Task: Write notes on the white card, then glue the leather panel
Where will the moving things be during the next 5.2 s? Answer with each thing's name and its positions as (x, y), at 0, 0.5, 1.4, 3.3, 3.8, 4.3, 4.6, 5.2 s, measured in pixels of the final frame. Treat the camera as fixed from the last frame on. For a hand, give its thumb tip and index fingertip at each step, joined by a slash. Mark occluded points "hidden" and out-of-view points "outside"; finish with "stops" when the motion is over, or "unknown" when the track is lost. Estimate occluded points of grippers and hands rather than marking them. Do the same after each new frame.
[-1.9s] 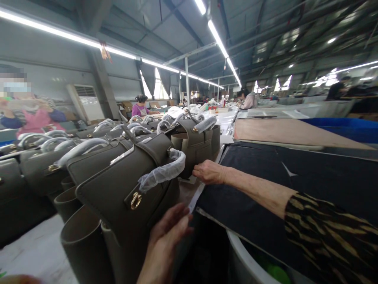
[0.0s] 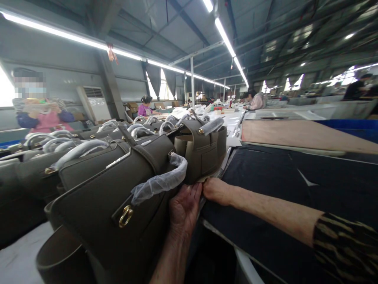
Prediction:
white card: hidden (235, 206) outside hidden hidden outside outside outside
left hand: (189, 188)/(188, 182) (194, 189)/(191, 190) outside unknown

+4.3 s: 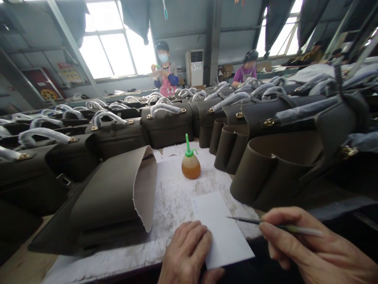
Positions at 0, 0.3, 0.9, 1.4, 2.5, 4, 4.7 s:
white card: (221, 229) (219, 227) (213, 230) stops
thin black pen: hidden (246, 209) (226, 201) (223, 200) (218, 202) (219, 202) (217, 204)
left hand: (223, 268)/(213, 234) (219, 268)/(211, 232) (214, 264)/(212, 233) (212, 264)/(211, 234) (218, 265)/(211, 232) (208, 256)/(205, 227) (209, 261)/(205, 228)

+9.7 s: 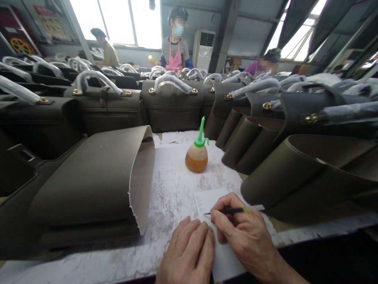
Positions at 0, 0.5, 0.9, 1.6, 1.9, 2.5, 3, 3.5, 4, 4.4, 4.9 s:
right hand: (213, 208)/(218, 220) (212, 206)/(217, 219) (213, 207)/(217, 220) (213, 207)/(217, 224) (213, 207)/(221, 236) (206, 206)/(212, 215) (209, 207)/(213, 219) (210, 206)/(219, 233) (213, 205)/(216, 216) (213, 207)/(216, 218) (216, 202)/(212, 214)

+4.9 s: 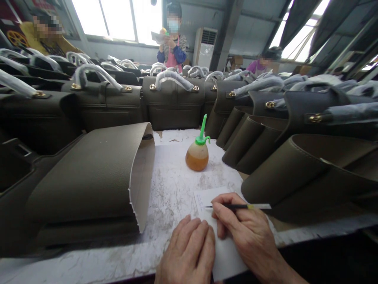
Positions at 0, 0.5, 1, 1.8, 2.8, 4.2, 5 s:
thin black pen: (238, 207) (234, 205) (232, 205) (238, 205) (233, 205) stops
right hand: (216, 201)/(213, 213) (213, 204)/(219, 228) (211, 206)/(219, 236) (215, 204)/(217, 215) (214, 205)/(223, 232) (213, 205)/(221, 235) (211, 205)/(224, 234)

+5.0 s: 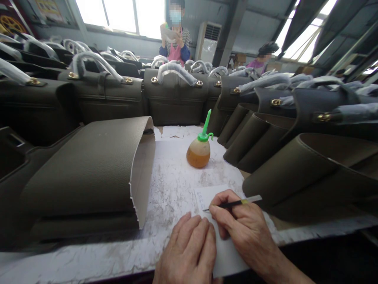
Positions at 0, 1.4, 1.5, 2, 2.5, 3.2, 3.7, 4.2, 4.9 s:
thin black pen: (233, 204) (237, 205) (237, 205) (236, 204) (236, 204) (235, 205) (236, 206) (242, 203) (314, 261)
right hand: (212, 203)/(225, 232) (217, 203)/(216, 213) (217, 202)/(216, 212) (217, 202)/(216, 213) (216, 201)/(215, 213) (217, 204)/(228, 230) (217, 203)/(218, 215) (222, 201)/(223, 211) (267, 237)/(254, 232)

